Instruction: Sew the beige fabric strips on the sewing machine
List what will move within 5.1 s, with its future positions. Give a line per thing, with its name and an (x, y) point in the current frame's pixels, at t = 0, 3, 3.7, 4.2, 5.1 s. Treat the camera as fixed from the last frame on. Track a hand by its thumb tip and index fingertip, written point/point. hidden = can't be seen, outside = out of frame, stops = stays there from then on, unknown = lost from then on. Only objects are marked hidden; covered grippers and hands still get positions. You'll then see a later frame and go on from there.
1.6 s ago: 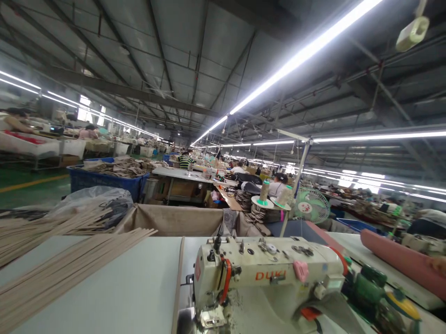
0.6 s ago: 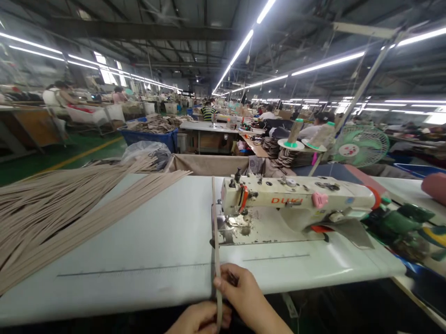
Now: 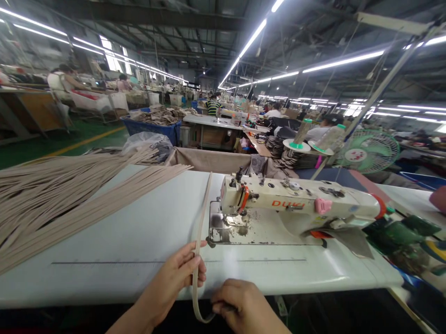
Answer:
beige fabric strip: (199, 241) (210, 240) (188, 240) (185, 242) (195, 246)
small metal thread snips: hidden (295, 226) (227, 230) (216, 241) (204, 266)
left hand: (203, 254)/(206, 245) (213, 262)/(213, 254) (188, 254)/(191, 253) (187, 260)/(189, 251) (200, 268)/(200, 256)
right hand: (224, 301)/(214, 306) (318, 225)/(308, 220) (229, 238)/(233, 239) (222, 247)/(221, 244) (206, 270)/(208, 273)

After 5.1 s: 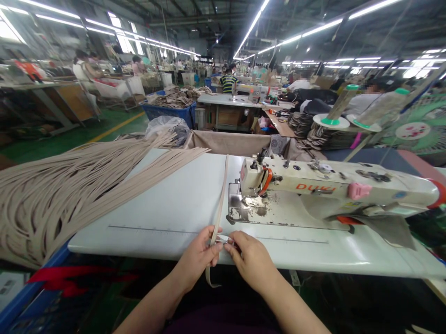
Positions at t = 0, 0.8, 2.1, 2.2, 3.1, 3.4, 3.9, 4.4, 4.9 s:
beige fabric strip: (217, 223) (218, 223) (248, 222) (250, 223) (248, 223) (249, 224) (248, 220) (245, 217) (246, 212)
left hand: (223, 241)/(222, 232) (226, 246)/(223, 233) (242, 244)/(245, 218) (231, 229)/(233, 206) (228, 204)/(220, 186) (239, 212)/(239, 195) (232, 206)/(222, 187) (240, 215)/(234, 193) (239, 220)/(241, 201)
right hand: (228, 243)/(230, 246) (229, 240)/(231, 246) (254, 239)/(245, 228) (256, 238)/(247, 228) (262, 239)/(247, 228) (259, 239)/(246, 229) (260, 234)/(248, 224) (251, 230)/(242, 223) (250, 225)/(244, 218)

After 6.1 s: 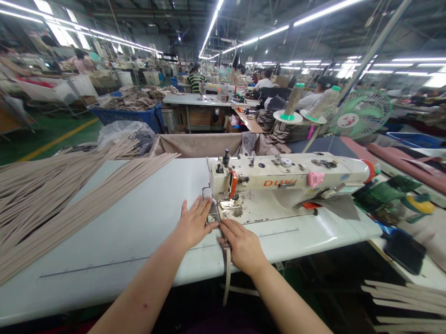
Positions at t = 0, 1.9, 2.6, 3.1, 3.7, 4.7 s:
beige fabric strip: (222, 227) (215, 192) (183, 196) (182, 229) (185, 236) (194, 235)
small metal thread snips: hidden hidden (221, 211) (226, 219) (233, 229) (206, 234)
left hand: (215, 220)/(213, 200) (215, 174)/(212, 177) (184, 198)/(187, 197) (179, 227)/(185, 223) (186, 239)/(185, 227) (196, 250)/(192, 227)
right hand: (222, 236)/(219, 223) (225, 236)/(220, 224) (220, 225)/(219, 210) (219, 222)/(221, 207) (233, 232)/(227, 221) (205, 237)/(207, 240)

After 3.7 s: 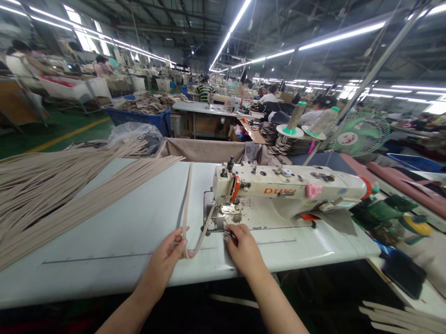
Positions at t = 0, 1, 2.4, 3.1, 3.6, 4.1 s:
beige fabric strip: (185, 237) (193, 237) (195, 242) (177, 188) (177, 188) hidden
beige fabric strip: (236, 301) (236, 301) (236, 301) (224, 301) (218, 301) (240, 312)
small metal thread snips: (231, 235) (205, 236) (206, 233) hidden hidden (274, 310)
left hand: (186, 239)/(185, 228) (195, 251)/(192, 228) (197, 247)/(200, 240) (176, 215)/(178, 217) (217, 273)/(219, 235) (158, 324)/outside
right hand: (231, 237)/(226, 226) (204, 239)/(205, 242) (207, 234)/(208, 241) (225, 314)/(215, 322) (239, 311)/(229, 314) (263, 331)/(251, 330)

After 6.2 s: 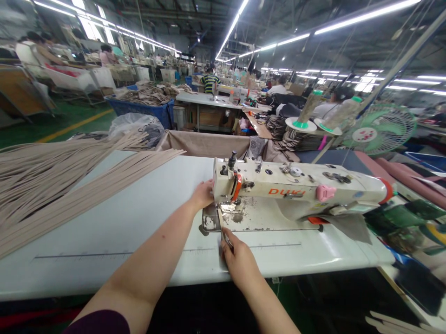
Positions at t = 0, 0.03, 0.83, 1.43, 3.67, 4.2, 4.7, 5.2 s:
beige fabric strip: (221, 221) (221, 221) (220, 218) (195, 191) (216, 206) (216, 205) (218, 212) (225, 233)
left hand: (220, 195)/(222, 184) (220, 195)/(222, 184) (217, 191)/(220, 186) (202, 188)/(198, 192) unknown
right hand: (225, 241)/(222, 227) (224, 241)/(222, 227) (224, 240)/(221, 225) (219, 239)/(216, 236) (226, 241)/(223, 222) (226, 241)/(223, 223) (225, 244)/(224, 225) (234, 259)/(233, 242)

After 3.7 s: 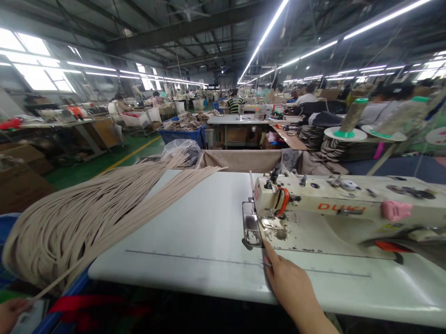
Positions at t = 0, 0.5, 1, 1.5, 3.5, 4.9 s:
beige fabric strip: (259, 221) (260, 220) (264, 227) (277, 249) (290, 247) (290, 247)
right hand: (270, 261)/(265, 240) (271, 261)/(265, 240) (271, 264)/(266, 243) (284, 281)/(280, 262) unknown

